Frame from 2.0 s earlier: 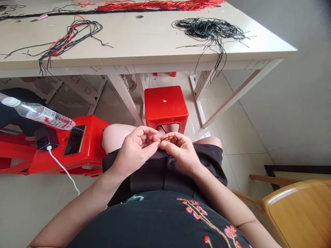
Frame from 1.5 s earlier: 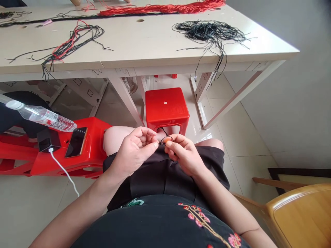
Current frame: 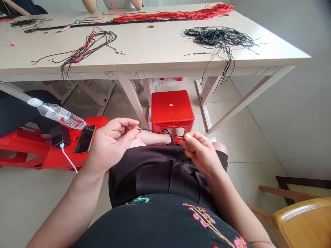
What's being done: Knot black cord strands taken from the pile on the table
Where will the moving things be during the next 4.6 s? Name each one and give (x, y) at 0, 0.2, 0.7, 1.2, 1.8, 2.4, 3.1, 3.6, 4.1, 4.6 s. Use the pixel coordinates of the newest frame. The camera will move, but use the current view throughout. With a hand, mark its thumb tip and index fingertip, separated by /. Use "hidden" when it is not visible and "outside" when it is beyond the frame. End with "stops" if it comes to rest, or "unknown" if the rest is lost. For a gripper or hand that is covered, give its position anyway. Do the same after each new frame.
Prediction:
black cord strand: (161, 133) (162, 133) (161, 133) (165, 133) (172, 141) (171, 143) (170, 143) (170, 145) (169, 142) (163, 143)
left hand: (138, 130)/(137, 124) (135, 132)/(136, 121) (138, 135)/(137, 122) (146, 137)/(145, 128) (170, 140)/(169, 136) (171, 142)/(167, 137) (168, 143)/(166, 139) (167, 147)/(163, 138) (166, 142)/(162, 136) (161, 143)/(161, 138)
right hand: (186, 134)/(188, 142) (190, 132)/(194, 141) (190, 132)/(196, 140) (195, 127)/(192, 136) (177, 137)/(174, 145) (174, 145)/(171, 149) (172, 148)/(170, 144) (173, 149)/(173, 153) (170, 149)/(168, 145) (169, 144)/(168, 147)

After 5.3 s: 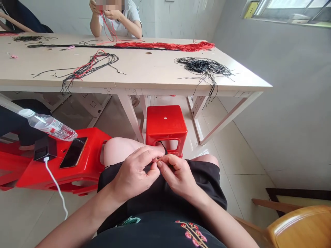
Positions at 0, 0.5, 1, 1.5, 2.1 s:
black cord strand: (157, 161) (158, 161) (164, 155) (171, 154) (162, 157)
left hand: (153, 162)/(164, 156) (158, 164)/(160, 158) (164, 160)/(160, 153) (170, 160)/(165, 154) (162, 163)/(162, 157)
right hand: (158, 163)/(157, 168) (161, 161)/(160, 165) (184, 166)/(187, 171) (168, 165)/(170, 159) (168, 166)/(162, 158)

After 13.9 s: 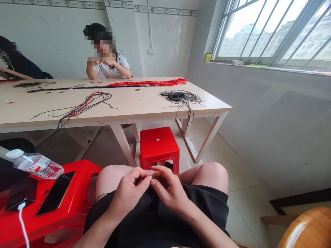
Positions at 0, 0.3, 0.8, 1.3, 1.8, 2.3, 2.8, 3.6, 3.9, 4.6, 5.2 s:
black cord strand: (153, 176) (156, 177) (158, 179) (163, 178) (162, 178) (160, 179) (157, 181) (155, 181) (158, 180) stops
left hand: (153, 177)/(154, 179) (155, 181)/(156, 181) (158, 178)/(160, 181) (161, 179)/(162, 184) (160, 179)/(162, 182) (158, 180)/(160, 183) (152, 183)/(157, 186) (153, 183)/(156, 187) (155, 180)/(157, 184) (157, 176)/(158, 176) (155, 178)/(159, 177)
right hand: (154, 181)/(152, 169) (159, 177)/(155, 180) (160, 181)/(156, 178) (165, 179)/(164, 180) (165, 180)/(162, 175) (163, 180)/(159, 179) (157, 180)/(158, 181) (157, 183)/(159, 183) (159, 183)/(162, 181) (160, 178)/(160, 175) (164, 173)/(160, 177)

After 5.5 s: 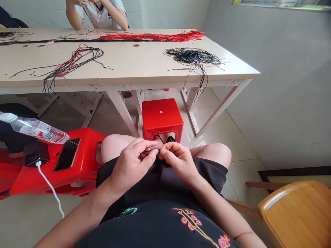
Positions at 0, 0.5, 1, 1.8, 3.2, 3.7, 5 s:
left hand: (154, 152)/(159, 147) (159, 152)/(159, 158) (160, 154)/(165, 150) (162, 156)/(163, 159) (158, 153)/(162, 154) (160, 151)/(162, 156) (155, 157)/(156, 158)
right hand: (161, 150)/(161, 154) (163, 154)/(164, 158) (165, 150)/(164, 154) (167, 151)/(166, 147) (163, 154)/(160, 150) (165, 151)/(164, 154) (158, 157)/(157, 158)

